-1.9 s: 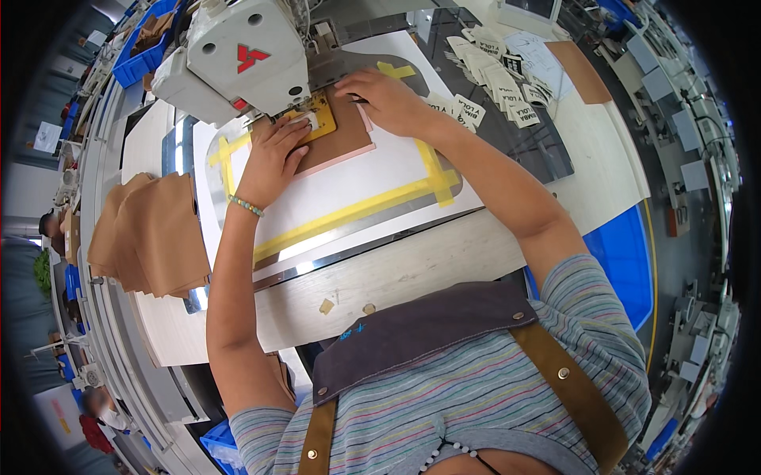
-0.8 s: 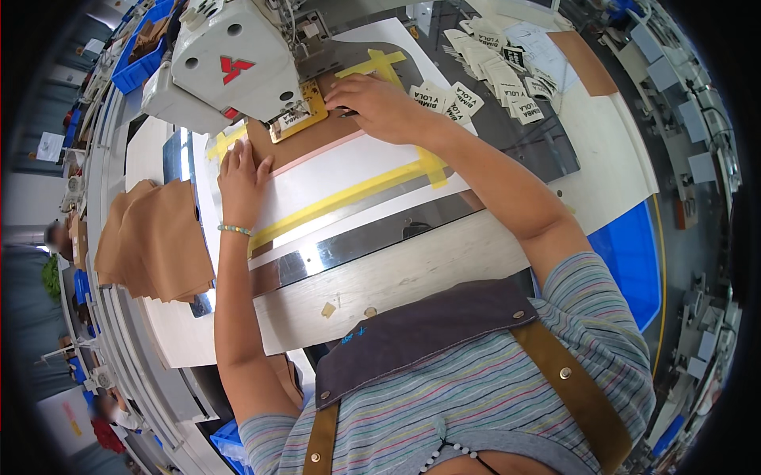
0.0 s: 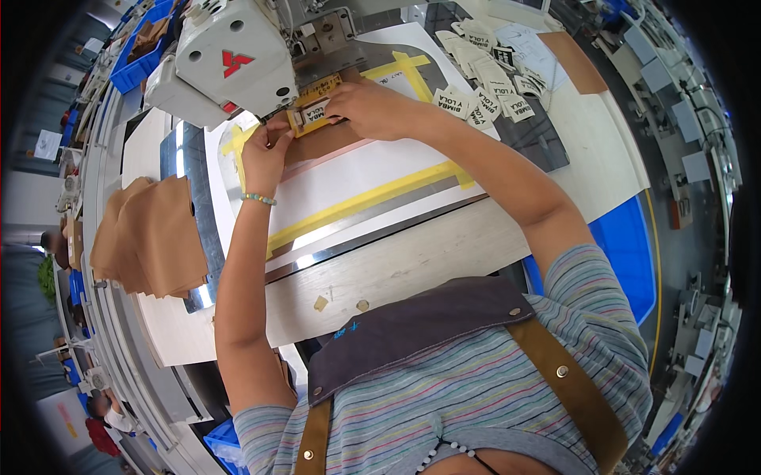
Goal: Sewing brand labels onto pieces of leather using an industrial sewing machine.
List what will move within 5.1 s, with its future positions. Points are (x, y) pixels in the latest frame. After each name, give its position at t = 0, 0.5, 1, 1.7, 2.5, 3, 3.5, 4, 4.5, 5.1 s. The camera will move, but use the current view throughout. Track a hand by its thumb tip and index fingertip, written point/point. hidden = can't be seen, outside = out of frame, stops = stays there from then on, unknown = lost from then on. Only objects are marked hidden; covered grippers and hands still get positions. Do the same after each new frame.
brown leather piece with label: (319, 126) (305, 138) (287, 167) (251, 219) (207, 373) (260, 373) (275, 374) stops
brown leather piece: hidden hidden hidden hidden hidden hidden (165, 241) (163, 231) (202, 181) (240, 177)
black thread snips: (338, 120) (344, 113) (344, 106) (303, 138) (354, 115) (354, 130) (349, 132) (345, 136) (340, 139) (309, 205)
left hand: (292, 134)/(282, 124) (276, 157)/(277, 153) (288, 208)/(289, 200) (231, 262)/(231, 253) (229, 390)/(211, 394) (254, 389)/(247, 397) (205, 242)/(204, 241) (179, 245)/(184, 244) (226, 168)/(229, 163) (253, 250)/(248, 236)
right hand: (351, 116)/(334, 117) (341, 128)/(343, 106) (340, 124)/(340, 105) (299, 145)/(299, 135) (339, 130)/(338, 116) (343, 144)/(340, 129) (339, 145)/(336, 129) (334, 149)/(333, 133) (327, 151)/(320, 128) (317, 184)/(301, 184)

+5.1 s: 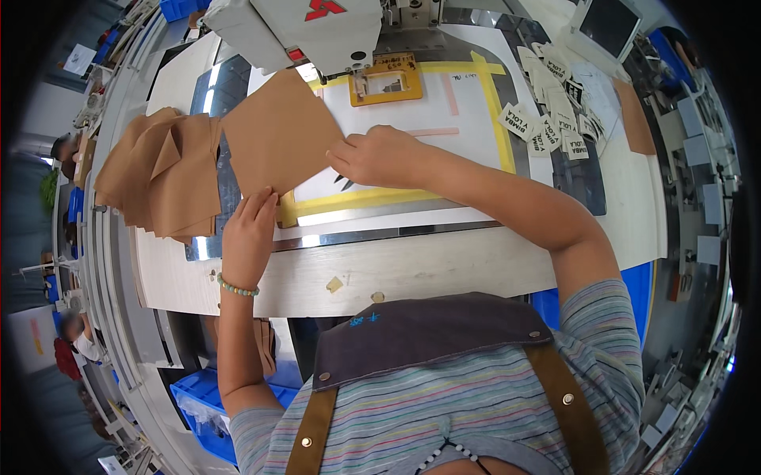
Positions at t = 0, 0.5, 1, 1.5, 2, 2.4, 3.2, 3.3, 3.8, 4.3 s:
brown leather piece: (281, 133) (356, 108) (390, 99) (386, 103) (387, 103) (381, 102) (392, 106) stops
white brand label: hidden hidden hidden hidden hidden (512, 120) (517, 120) (518, 123) (516, 110) (455, 140)
black thread snips: (345, 180) (406, 142) (457, 160) (460, 164) (461, 166) (469, 160) (549, 119) (525, 126) (525, 101) (476, 121)
left hand: (273, 213)/(272, 197) (309, 149)/(316, 132) (332, 161)/(338, 132) (326, 165)/(335, 138) (326, 166)/(331, 141) (324, 162)/(323, 143) (226, 170)/(225, 159) (247, 164)/(247, 151) (360, 169)/(367, 152) (409, 150)/(413, 130)
right hand: (359, 161)/(343, 156) (425, 131)/(413, 125) (468, 151)/(448, 127) (467, 154)/(444, 131) (465, 156)/(443, 134) (469, 153)/(447, 128) (532, 121)/(536, 109) (518, 131)/(522, 117) (523, 107)/(529, 98) (455, 133)/(451, 123)

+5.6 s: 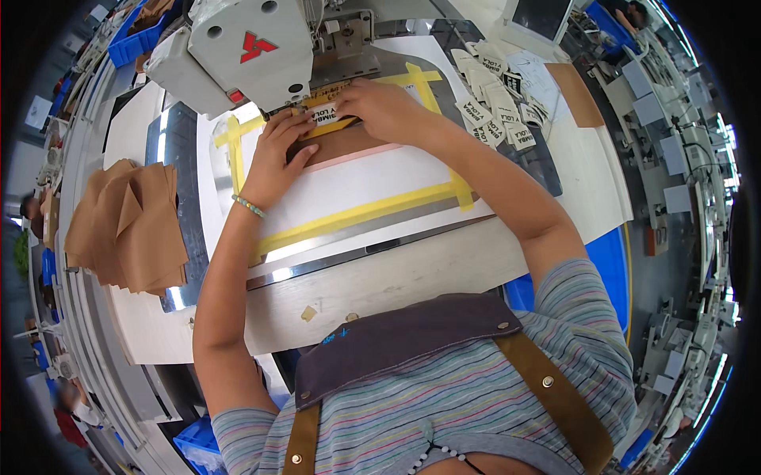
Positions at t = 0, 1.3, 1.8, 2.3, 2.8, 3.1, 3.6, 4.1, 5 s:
brown leather piece: (335, 133) (320, 134) (319, 116) (320, 115) (304, 134) (317, 134) (315, 132) (312, 118) (319, 134)
white brand label: (323, 115) (313, 118) (313, 102) (319, 102) (297, 118) (295, 121) (294, 120) (295, 105) (316, 118)
black thread snips: (352, 121) (335, 131) (333, 132) (330, 134) (327, 136) (365, 105) (363, 102) (366, 102) (349, 117)
left hand: (310, 148)/(313, 125) (280, 158)/(285, 141) (272, 158)/(276, 144) (290, 147)/(288, 116) (297, 153)/(298, 125) (294, 151)/(300, 126) (289, 149)/(300, 127) (281, 125)/(287, 117) (278, 146)/(262, 126)
right hand: (359, 116)/(343, 112) (347, 121)/(318, 124) (344, 108)/(320, 108) (352, 109)/(341, 102) (337, 131)/(316, 123) (362, 108)/(345, 100) (371, 104)/(352, 99) (370, 101)/(352, 98) (354, 116)/(335, 113)

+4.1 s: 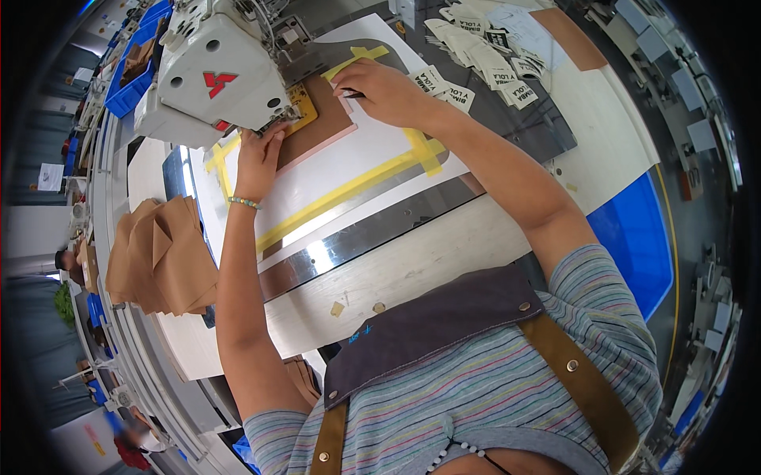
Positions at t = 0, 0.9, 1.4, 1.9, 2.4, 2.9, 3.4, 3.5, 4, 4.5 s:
brown leather piece: (309, 121) (319, 135) (317, 134) (307, 141) (317, 140) (253, 206) (257, 235) (242, 254) (244, 396) (287, 378)
white brand label: (289, 114) (306, 123) (305, 122) (307, 133) (323, 137) (242, 202) (247, 228) (236, 252) (255, 388) hidden
black thread snips: (353, 95) (337, 114) (328, 120) (355, 108) (355, 148) (317, 132) (310, 148) (309, 151) (372, 117) (371, 122)
left hand: (280, 136)/(285, 127) (282, 155)/(263, 141) (281, 156)/(263, 139) (261, 177)/(256, 163) (291, 156)/(302, 149) (220, 257)/(213, 236) (217, 267)/(212, 253) (213, 280)/(207, 277) (260, 402)/(253, 407) (235, 384)/(227, 392)
right hand: (357, 93)/(339, 94) (341, 112)/(323, 113) (333, 122)/(320, 122) (355, 135)/(352, 107) (365, 145)/(358, 142) (312, 148)/(310, 126) (300, 163)/(305, 155) (307, 157)/(307, 145) (359, 130)/(355, 116) (359, 136)/(357, 123)

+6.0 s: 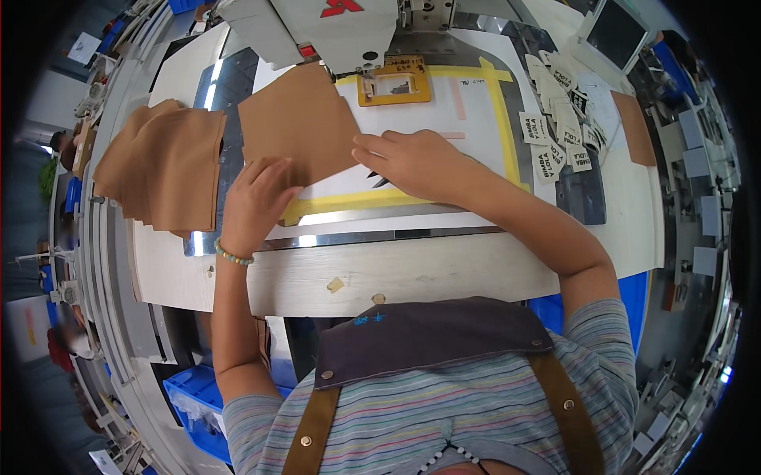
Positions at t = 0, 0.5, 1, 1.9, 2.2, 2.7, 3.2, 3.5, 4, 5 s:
brown leather piece: (300, 126) (310, 117) (396, 99) (396, 101) (397, 101) (414, 105) (410, 110) (410, 110) (410, 110) (402, 109)
white brand label: hidden hidden hidden hidden hidden hidden (545, 161) (549, 149) (396, 100) (389, 89)
black thread snips: (378, 179) (371, 157) (457, 152) (467, 168) (465, 169) (542, 153) (588, 165) (565, 143) (403, 72) hidden
left hand: (288, 183)/(284, 159) (277, 187)/(283, 170) (340, 153)/(350, 136) (335, 167)/(341, 136) (336, 168)/(341, 139) (379, 111)/(371, 86) (193, 135)/(187, 108) (250, 119)/(246, 98) (354, 138)/(361, 126) (371, 119)/(376, 96)
right hand: (386, 164)/(370, 156) (387, 140)/(385, 142) (472, 147)/(457, 128) (480, 159)/(452, 135) (479, 159)/(452, 135) (523, 136)/(508, 110) (574, 161)/(577, 149) (553, 149)/(561, 141) (394, 85)/(392, 84) (426, 103)/(407, 94)

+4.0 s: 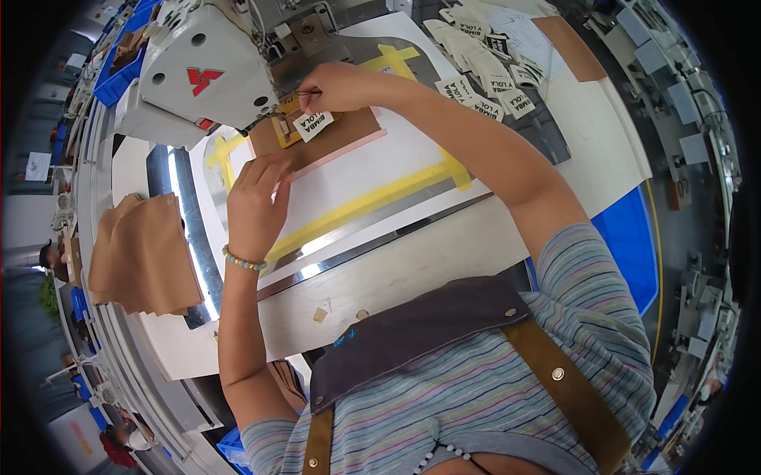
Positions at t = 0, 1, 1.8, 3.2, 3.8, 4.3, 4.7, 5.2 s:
brown leather piece: (319, 133) (315, 134) (308, 137) (306, 123) (292, 143) (299, 139) (301, 136) (296, 120)
white brand label: (313, 123) (303, 116) (296, 121) (297, 104) (280, 126) (281, 128) (282, 125) (275, 111)
black thread snips: (309, 94) hidden (324, 128) hidden (321, 132) (339, 100) (341, 91) (340, 99)
left hand: (285, 177)/(286, 164) (298, 150)/(294, 127) (261, 171)/(261, 152) (275, 162)/(274, 139) (283, 158)/(281, 133) (281, 156)/(284, 134) (277, 153)/(283, 133) (268, 144)/(270, 125)
right hand: (305, 111)/(305, 109) (342, 114)/(322, 113) (332, 113)/(301, 123) (339, 104)/(321, 99) (327, 129)/(303, 129) (339, 98)/(317, 97) (339, 92)/(317, 83) (338, 100)/(322, 92)

